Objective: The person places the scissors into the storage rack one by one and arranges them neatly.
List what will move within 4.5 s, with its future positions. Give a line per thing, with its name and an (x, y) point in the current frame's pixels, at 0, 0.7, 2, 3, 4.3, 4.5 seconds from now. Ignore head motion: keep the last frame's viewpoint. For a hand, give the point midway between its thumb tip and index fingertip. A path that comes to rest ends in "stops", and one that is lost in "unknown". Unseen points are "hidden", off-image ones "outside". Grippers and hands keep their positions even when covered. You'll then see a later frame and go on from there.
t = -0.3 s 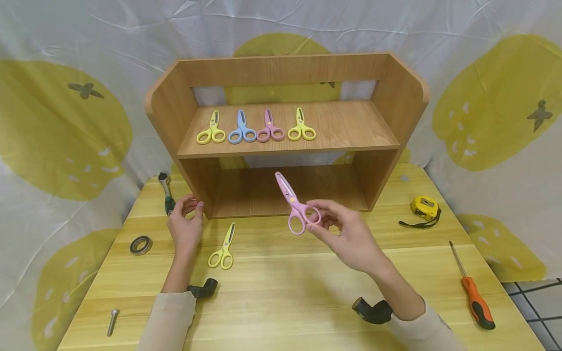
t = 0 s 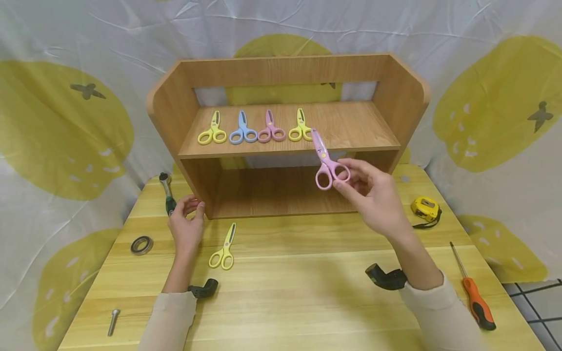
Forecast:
pink craft scissors: (328, 163) (336, 125) stops
right hand: (330, 175) (334, 130) (338, 130) (261, 227) (222, 260) (221, 261)

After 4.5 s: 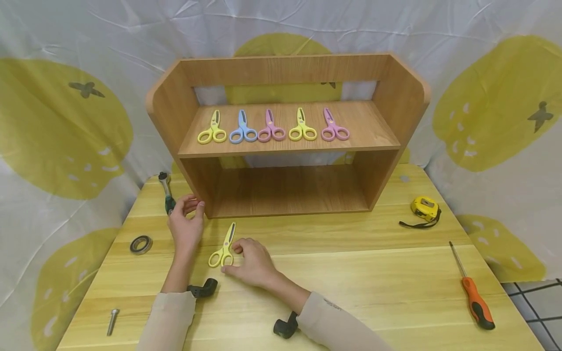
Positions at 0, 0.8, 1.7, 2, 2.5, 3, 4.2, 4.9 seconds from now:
yellow craft scissors: (225, 249) (226, 247) (244, 243) (258, 237) (285, 214) (342, 156) (362, 128) (362, 129)
right hand: (220, 260) (221, 260) (242, 248) (258, 242) (287, 222) (348, 167) (363, 131) (372, 133)

